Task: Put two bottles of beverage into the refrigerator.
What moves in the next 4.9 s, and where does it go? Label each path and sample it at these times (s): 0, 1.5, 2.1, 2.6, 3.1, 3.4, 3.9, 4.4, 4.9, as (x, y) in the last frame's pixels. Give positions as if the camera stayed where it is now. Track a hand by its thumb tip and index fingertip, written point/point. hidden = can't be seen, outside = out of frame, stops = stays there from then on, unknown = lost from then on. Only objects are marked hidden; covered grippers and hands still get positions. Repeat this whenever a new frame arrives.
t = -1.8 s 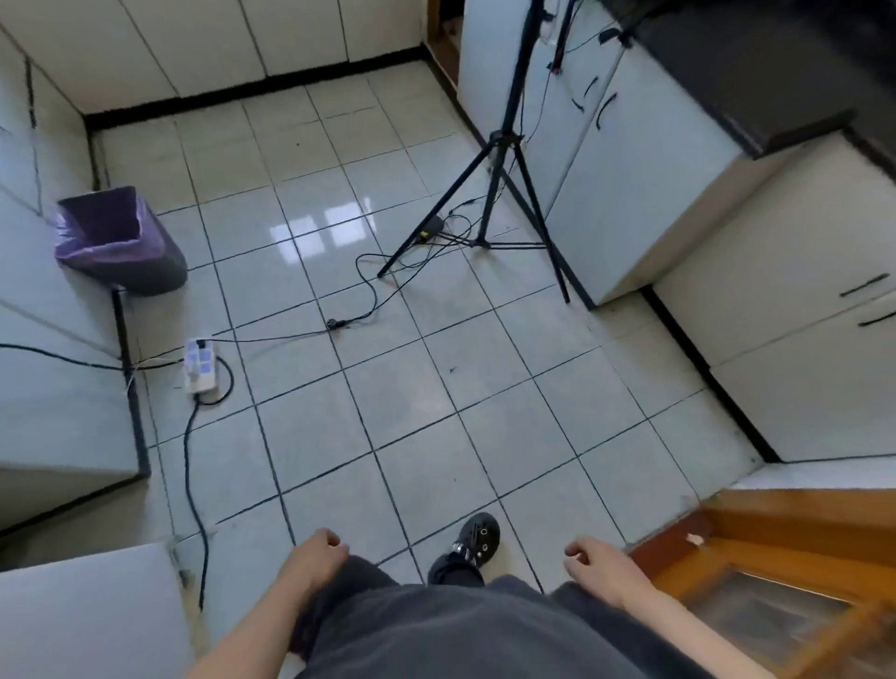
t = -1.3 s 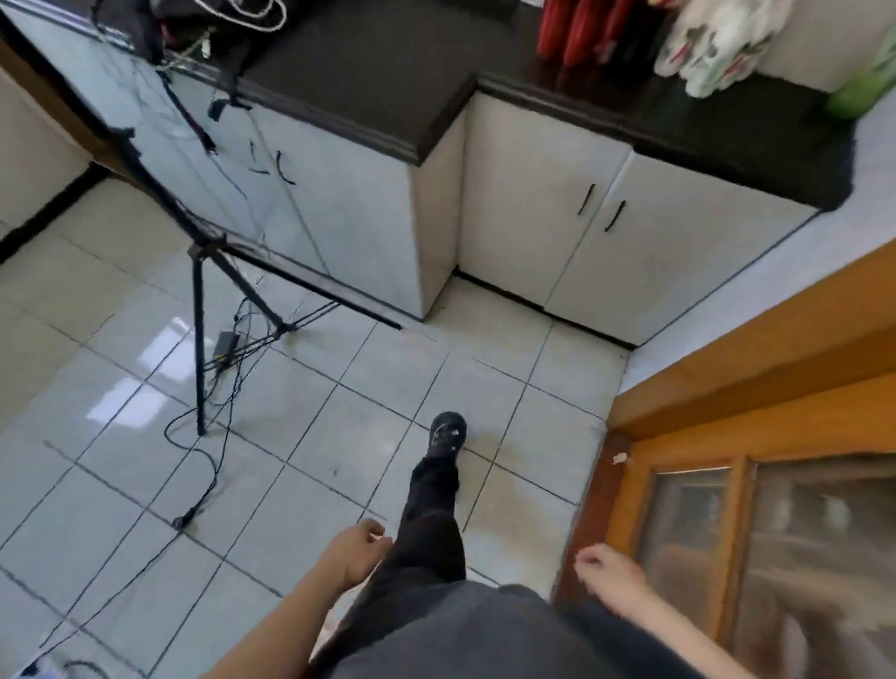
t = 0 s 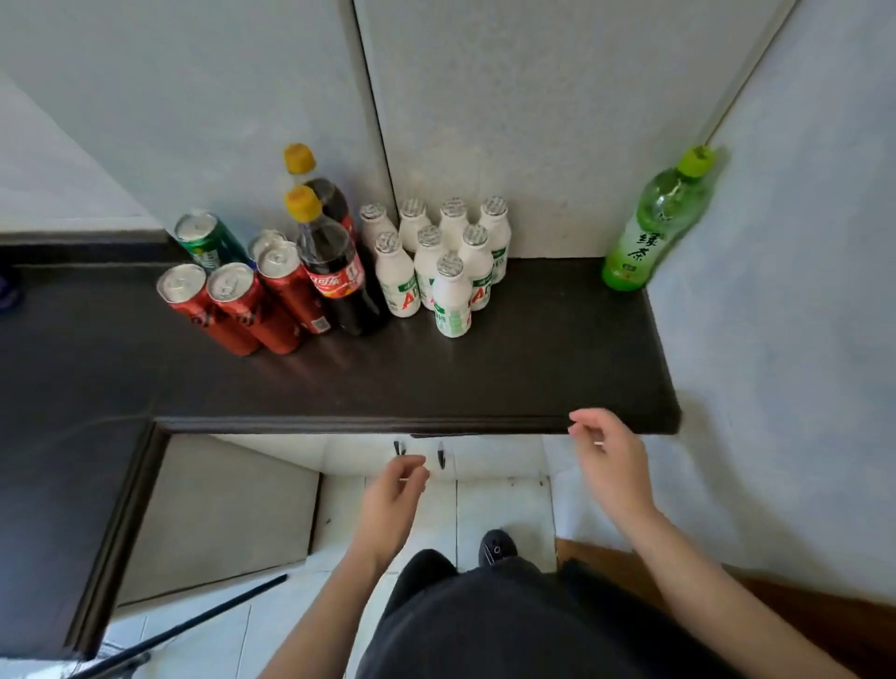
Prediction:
cola bottle with yellow cap and red-white label: (336, 269) (352, 290) (346, 347) (230, 625) outside outside hidden hidden hidden
green tea bottle with pale green label: (655, 224) (625, 244) (548, 279) (368, 421) outside outside hidden hidden hidden
left hand: (422, 470)/(428, 464) (350, 239)/(348, 237) (272, 272)/(308, 276) (56, 672)/(120, 613) outside unknown
right hand: (571, 426)/(563, 416) (608, 185)/(626, 178) (555, 184)/(559, 185) (289, 387)/(297, 370) outside outside unknown

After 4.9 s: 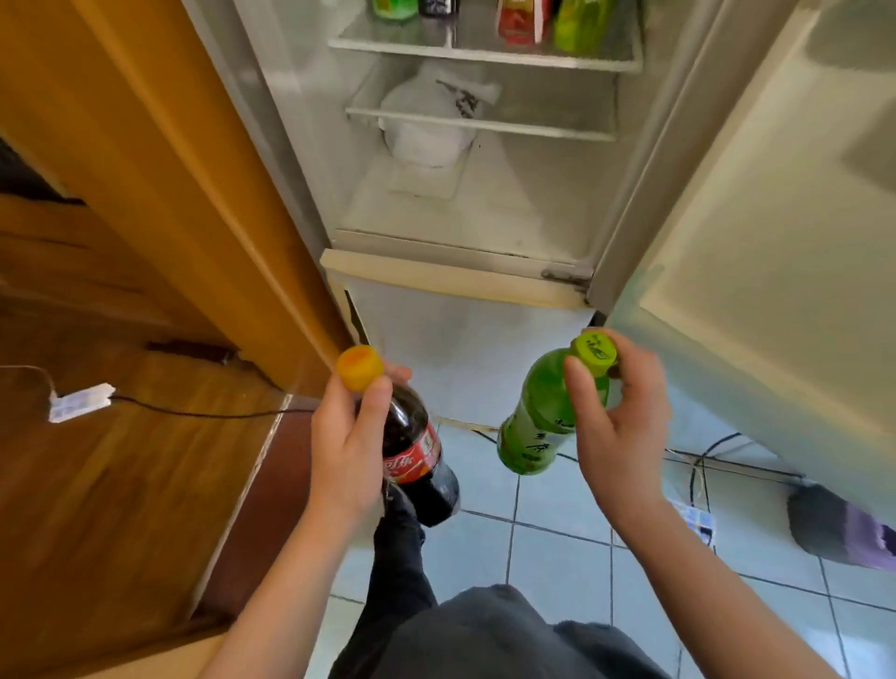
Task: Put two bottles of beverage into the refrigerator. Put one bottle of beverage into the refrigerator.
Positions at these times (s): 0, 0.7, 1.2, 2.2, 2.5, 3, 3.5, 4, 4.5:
cola bottle with yellow cap and red-white label: (406, 445) (331, 73) outside outside outside outside outside hidden hidden
green tea bottle with pale green label: (552, 406) (452, 61) outside outside outside outside outside hidden hidden
left hand: (383, 376)/(407, 373) outside outside outside outside outside (470, 132)/(485, 132) (432, 447)/(427, 447) outside
right hand: (570, 358)/(581, 339) outside outside outside outside outside (535, 204)/(543, 209) (370, 676)/(357, 670) outside

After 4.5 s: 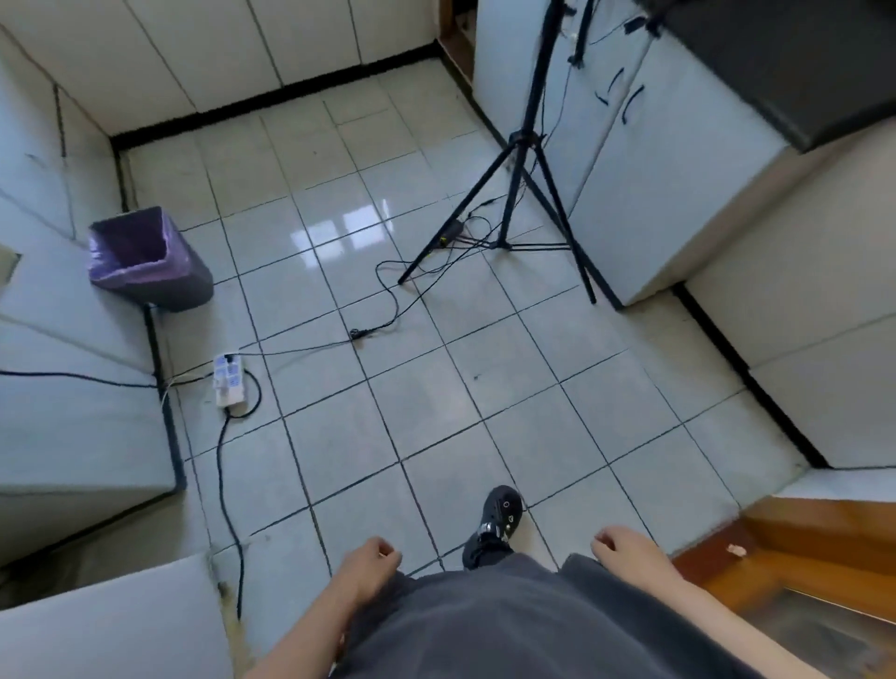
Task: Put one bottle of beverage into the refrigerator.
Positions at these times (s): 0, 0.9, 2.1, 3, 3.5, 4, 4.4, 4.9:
cola bottle with yellow cap and red-black label: hidden outside outside outside outside outside outside (890, 178)
left hand: (397, 552)/(393, 556) (598, 220)/(582, 227) outside outside outside outside outside outside
right hand: (594, 541)/(594, 550) (747, 371)/(737, 377) outside outside outside outside outside outside

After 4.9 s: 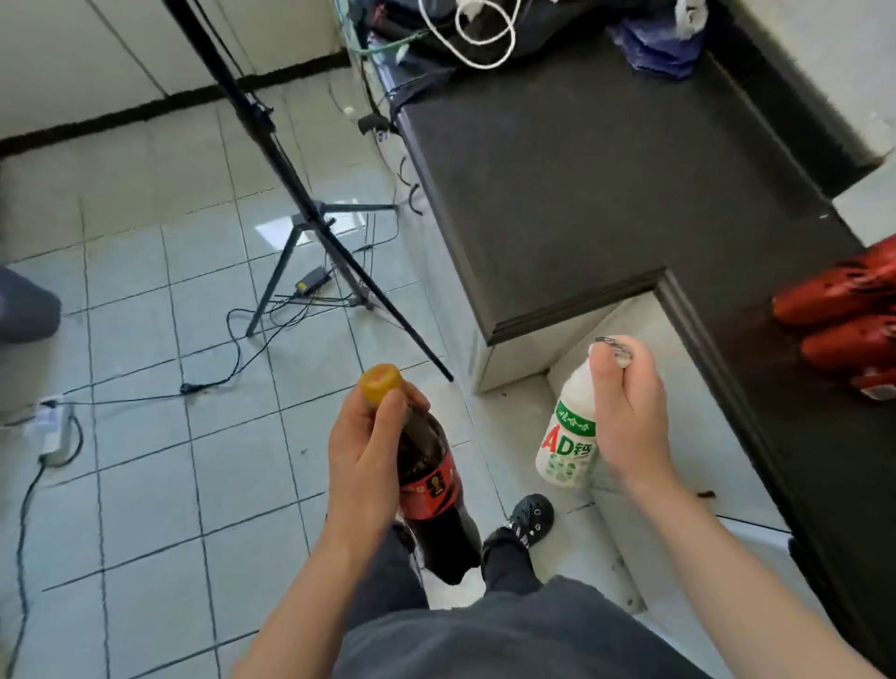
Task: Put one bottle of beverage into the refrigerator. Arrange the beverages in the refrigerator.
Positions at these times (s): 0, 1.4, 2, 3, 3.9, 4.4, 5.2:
cola bottle with yellow cap and red-black label: (424, 479) outside outside outside outside hidden hidden
small white AD milk bottle: (578, 417) outside outside outside outside hidden hidden
left hand: (403, 390)/(424, 408) outside outside outside outside unknown
right hand: (598, 349)/(588, 352) outside outside outside outside unknown

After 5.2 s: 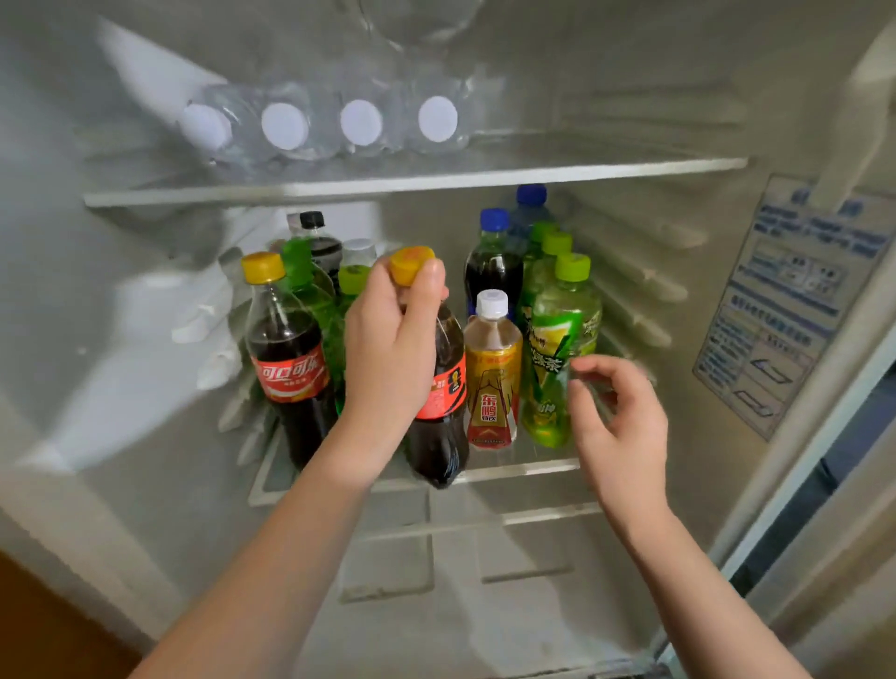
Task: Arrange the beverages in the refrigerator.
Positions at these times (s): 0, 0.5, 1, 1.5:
cola bottle with yellow cap and red-black label: (434, 378) (441, 359) (437, 350) (439, 336)
left hand: (427, 265)/(440, 284) (454, 263)/(437, 236) (436, 295)/(449, 250) (424, 277)/(456, 256)
right hand: (574, 382)/(571, 361) (578, 331)/(572, 317) (565, 330)/(561, 317) (575, 325)/(567, 317)

